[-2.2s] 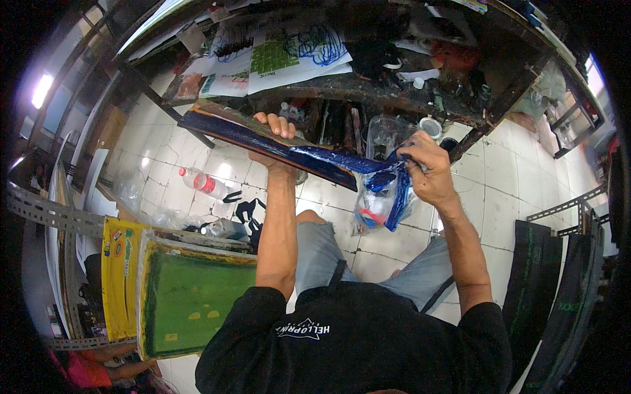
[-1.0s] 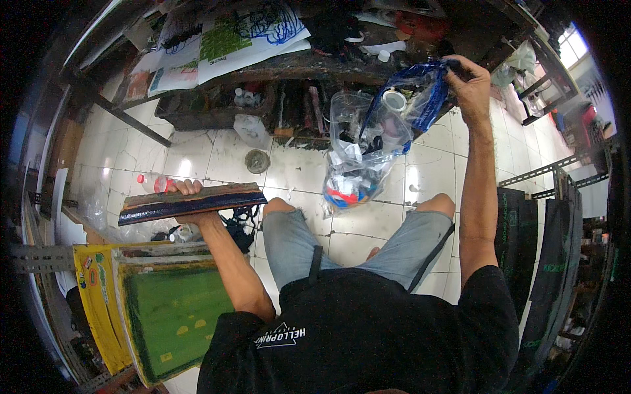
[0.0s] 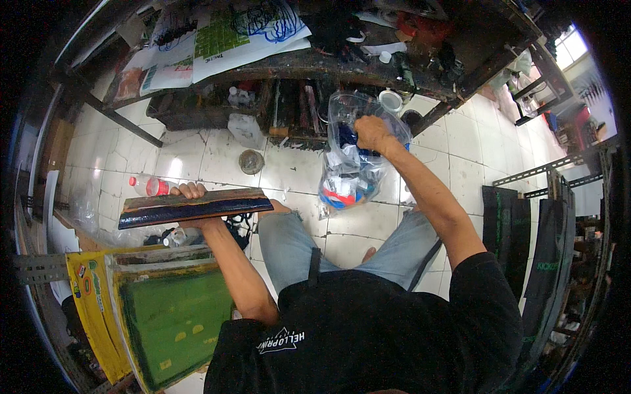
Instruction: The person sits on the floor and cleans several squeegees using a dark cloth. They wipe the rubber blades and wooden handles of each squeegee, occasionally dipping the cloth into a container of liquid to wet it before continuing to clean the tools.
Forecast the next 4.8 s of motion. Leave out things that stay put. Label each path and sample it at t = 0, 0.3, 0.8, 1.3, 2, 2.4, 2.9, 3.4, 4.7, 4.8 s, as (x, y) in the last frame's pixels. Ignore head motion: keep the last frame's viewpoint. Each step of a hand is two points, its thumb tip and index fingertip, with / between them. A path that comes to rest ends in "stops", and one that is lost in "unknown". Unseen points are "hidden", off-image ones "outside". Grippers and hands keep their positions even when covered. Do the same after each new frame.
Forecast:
wooden squeegee with inky blade: (195, 207) (197, 207) (198, 203) (203, 197) (210, 187) (220, 182) (225, 184) (236, 180) (240, 178) (235, 185)
left hand: (170, 202)/(178, 191) (172, 202)/(180, 191) (174, 199)/(182, 189) (181, 191)/(188, 184) (188, 181)/(196, 171) (200, 177)/(210, 166) (204, 175)/(214, 163) (222, 160)/(228, 153) (226, 162)/(232, 154) (220, 167)/(224, 161)
right hand: (364, 138)/(361, 132) (371, 138)/(371, 132) (363, 143)/(364, 142) (371, 129)/(370, 122) unknown

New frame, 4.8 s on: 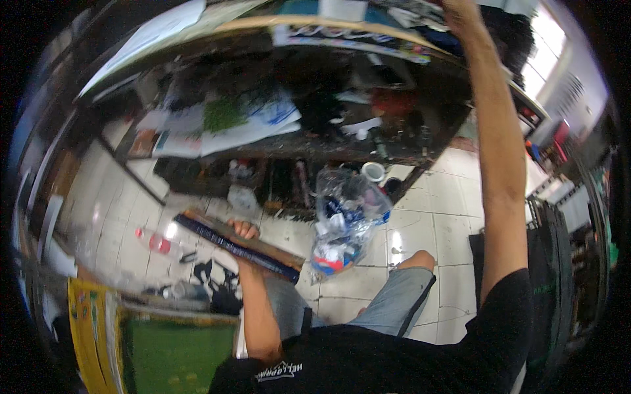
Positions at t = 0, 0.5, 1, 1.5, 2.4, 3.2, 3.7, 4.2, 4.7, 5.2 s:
wooden squeegee with inky blade: (240, 245) (271, 234) (294, 238) (291, 235) (282, 233) (243, 239) (235, 246) (237, 239) (239, 240) (246, 241)
small dark cloth: hidden (238, 158) (254, 165) (276, 195) (296, 237) (384, 186) (359, 210) (359, 210) (359, 210) hidden
navy blue cloth: (432, 33) (432, 33) (432, 33) (432, 33) (432, 33) (432, 33) (432, 33) (432, 33) (454, 21) (403, 25)
left hand: (227, 228)/(231, 223) (258, 211)/(277, 204) (284, 214)/(302, 212) (276, 205)/(290, 197) (266, 212)/(276, 211) (226, 230)/(234, 226) (219, 233)/(225, 232) (225, 226)/(232, 222) (225, 227)/(232, 223) (229, 223)/(238, 217)
right hand: outside (247, 160)/(236, 150) (269, 168)/(254, 161) (286, 197)/(269, 194) (306, 236)/(294, 237) (379, 194)/(378, 183) (386, 193)/(384, 182) (468, 43)/(478, 36) (464, 11)/(466, 8) (434, 34)/(435, 18)

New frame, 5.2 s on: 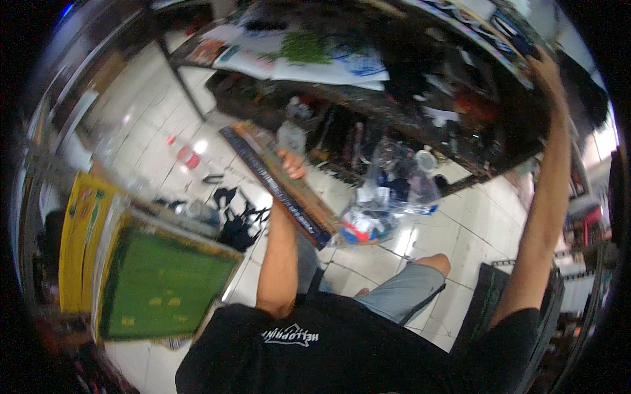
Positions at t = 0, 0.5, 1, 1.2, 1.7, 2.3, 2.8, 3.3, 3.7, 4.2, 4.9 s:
wooden squeegee with inky blade: (281, 183) (298, 183) (337, 192) (338, 192) (325, 189) (302, 182) (314, 184) (314, 182) (336, 192) (326, 184) (294, 165)
navy blue cloth: (516, 35) (532, 43) (319, 102) (326, 119) (326, 182) (371, 230) (390, 146) (364, 125) (310, 107) (322, 157) (386, 219)
left hand: (268, 159)/(280, 155) (288, 157)/(311, 152) (335, 162)/(358, 167) (333, 162)/(354, 165) (317, 163)/(336, 162) (288, 156)/(300, 155) (307, 163)/(325, 160) (307, 162)/(331, 162) (332, 160)/(346, 167) (314, 157)/(330, 158) (267, 148)/(280, 144)
right hand: (525, 54)/(530, 40) (527, 52)/(533, 36) (332, 106)/(325, 90) (337, 132)/(325, 116) (341, 190)/(328, 180) (381, 236)/(372, 222) (389, 151)/(396, 135) (364, 129)/(370, 115) (327, 121)/(315, 105) (338, 173)/(323, 159) (394, 225)/(388, 212)

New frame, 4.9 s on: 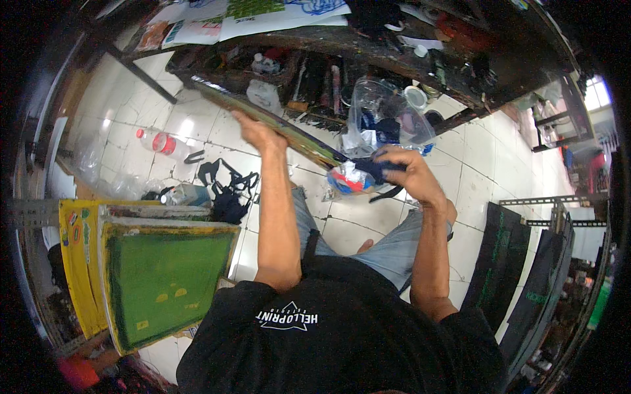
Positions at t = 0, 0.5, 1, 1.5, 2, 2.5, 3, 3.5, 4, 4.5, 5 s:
wooden squeegee with inky blade: (268, 123) (306, 96) (351, 111) (360, 119) (356, 121) (344, 116) (309, 108) (272, 111) (271, 98) (252, 115) (227, 128)
navy blue cloth: (376, 167) (413, 96) (384, 36) (382, 41) (377, 65) (371, 98) (377, 139) (418, 113) (369, 124) (403, 111) (386, 120)
thin black fabric strip: (386, 194) (390, 169) (366, 205) stops
left hand: (234, 111)/(250, 103) (290, 92)/(288, 95) (349, 106)/(340, 106) (353, 109)/(348, 111) (346, 109)/(344, 114) (323, 99)/(323, 103) (277, 92)/(282, 97) (232, 108)/(242, 107) (240, 104)/(243, 104) (211, 123)/(223, 117) (185, 140)/(196, 135)
right hand: (385, 173)/(376, 159) (421, 101)/(418, 89) (379, 44)/(382, 34) (370, 47)/(370, 47) (369, 78)/(374, 73) (367, 115)/(370, 106) (379, 157)/(380, 148) (414, 131)/(416, 121) (358, 126)/(362, 125) (413, 115)/(415, 97) (399, 119)/(403, 109)

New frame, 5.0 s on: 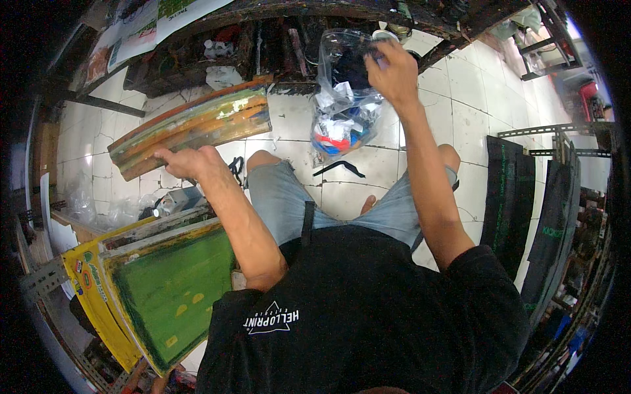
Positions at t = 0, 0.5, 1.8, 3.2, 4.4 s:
wooden squeegee with inky blade: (192, 126) (181, 139) (162, 198) (136, 251) (264, 94)
left hand: (154, 153)/(165, 143) (142, 160)/(149, 146) (133, 231)/(146, 216) (114, 289)/(109, 268) (234, 109)/(248, 107)
right hand: (368, 66)/(370, 54) (344, 174)/(348, 172) unknown

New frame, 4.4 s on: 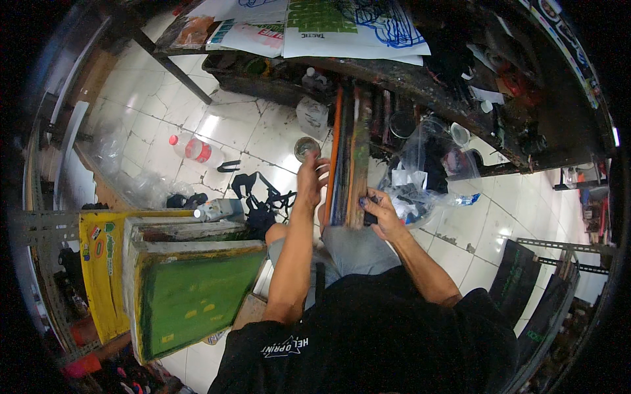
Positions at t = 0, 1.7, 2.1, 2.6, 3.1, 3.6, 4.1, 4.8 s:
dark cloth scrap: (370, 212) (289, 158) (259, 163) (320, 187) (272, 153) (265, 155) (291, 166) (301, 178)
grey-blue solvent bottle: (221, 210) (225, 182) (240, 176) (230, 175) (236, 173) (242, 173) (256, 191) (265, 206)
small white bottle cap: (198, 213) (222, 169) (228, 161) hidden hidden hidden hidden hidden
left hand: (310, 151)/(323, 153) (251, 186)/(234, 187) (268, 182)/(248, 179) (255, 189)/(239, 178) (261, 188)/(246, 175) (268, 186)/(255, 170) (279, 181)/(270, 176) (288, 192)/(278, 184)
right hand: (364, 198)/(357, 195) (281, 162)/(281, 148) (256, 167)/(259, 153) (317, 190)/(318, 178) (274, 159)/(271, 150) (273, 164)/(266, 153) (291, 165)/(287, 163) (298, 175)/(297, 179)

